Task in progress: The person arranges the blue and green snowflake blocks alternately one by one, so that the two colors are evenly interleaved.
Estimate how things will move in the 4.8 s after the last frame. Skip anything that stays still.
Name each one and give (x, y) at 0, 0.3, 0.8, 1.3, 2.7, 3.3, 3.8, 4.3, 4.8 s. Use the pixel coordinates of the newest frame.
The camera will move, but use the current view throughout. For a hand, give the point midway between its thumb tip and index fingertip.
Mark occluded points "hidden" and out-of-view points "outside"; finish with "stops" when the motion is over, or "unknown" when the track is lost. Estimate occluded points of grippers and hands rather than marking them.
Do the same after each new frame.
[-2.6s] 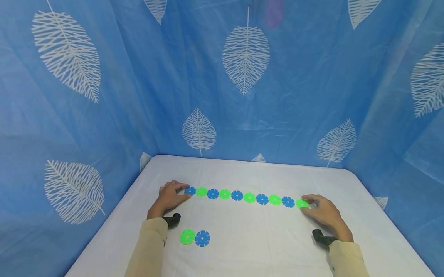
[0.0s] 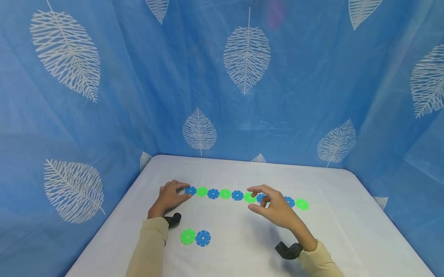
blue snowflake block: (203, 238) (203, 238) (203, 238) (203, 238) (203, 239) (202, 240) (202, 241) (203, 238) (211, 225)
right hand: (249, 200) (226, 213) (208, 231) (205, 238) (205, 240) (204, 241) (205, 242) (206, 240) (214, 227)

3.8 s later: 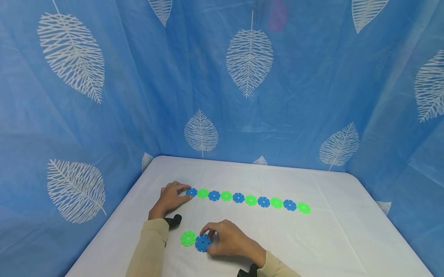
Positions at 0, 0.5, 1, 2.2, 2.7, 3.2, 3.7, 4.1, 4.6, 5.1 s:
blue snowflake block: (203, 243) (203, 240) (211, 227) (268, 194) (305, 184) (316, 194) (320, 203) (318, 207) stops
right hand: (205, 244) (207, 242) (214, 230) (275, 196) (311, 187) (322, 196) (325, 205) (325, 209) stops

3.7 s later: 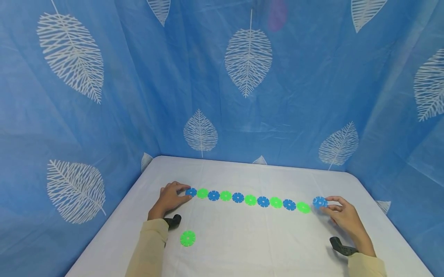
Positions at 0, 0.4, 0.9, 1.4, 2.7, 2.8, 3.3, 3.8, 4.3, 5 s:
right hand: (325, 204) (325, 209) (324, 211) (323, 211) (301, 193) (296, 191) (273, 183) (242, 187) (211, 196) (191, 225)

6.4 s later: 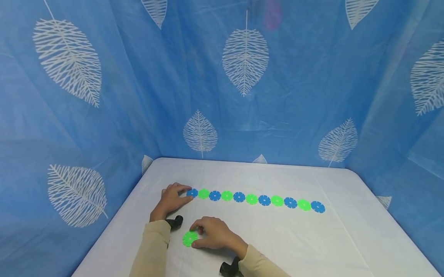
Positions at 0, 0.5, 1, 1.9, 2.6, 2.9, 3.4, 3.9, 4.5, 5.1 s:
green snowflake block: (190, 239) (190, 238) (189, 239) (190, 241) (196, 227) (207, 218) (236, 197) (277, 182) (332, 185) (338, 201)
right hand: (192, 241) (192, 240) (191, 241) (191, 242) (197, 230) (209, 220) (238, 200) (279, 184) (335, 187) (342, 202)

